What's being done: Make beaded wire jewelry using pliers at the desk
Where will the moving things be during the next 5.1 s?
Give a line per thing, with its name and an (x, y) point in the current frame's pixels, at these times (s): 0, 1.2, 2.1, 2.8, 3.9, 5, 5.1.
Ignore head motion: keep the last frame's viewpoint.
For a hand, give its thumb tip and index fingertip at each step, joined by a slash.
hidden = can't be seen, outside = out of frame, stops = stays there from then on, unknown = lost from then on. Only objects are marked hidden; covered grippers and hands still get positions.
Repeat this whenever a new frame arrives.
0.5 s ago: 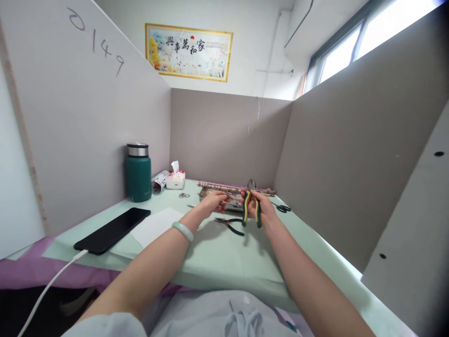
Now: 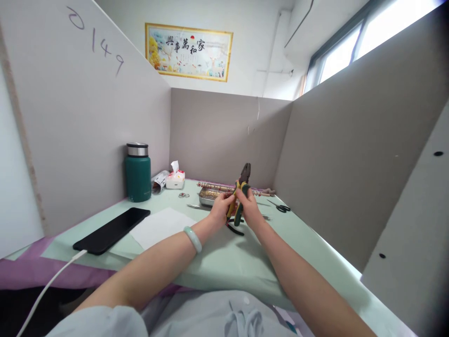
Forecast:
green and yellow handled pliers: (241, 192) (234, 198) stops
left hand: (237, 195)/(235, 196) (222, 182)/(225, 187) (222, 184)/(223, 190) (223, 183)/(220, 189) (222, 187)/(220, 191) (225, 186)/(224, 188) (225, 186)/(223, 188)
right hand: (236, 190)/(237, 182) (231, 206)/(227, 198) (231, 209)/(229, 203) (230, 211)/(227, 206) (231, 212)/(227, 208) stops

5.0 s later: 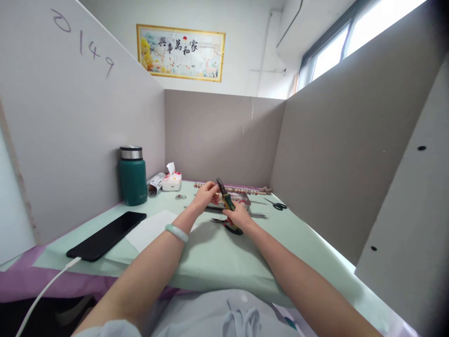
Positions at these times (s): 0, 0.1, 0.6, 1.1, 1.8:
left hand: (220, 187)/(219, 189) (220, 186)/(219, 189) (221, 184)/(218, 184) (239, 206)/(231, 200) (235, 202)/(229, 201)

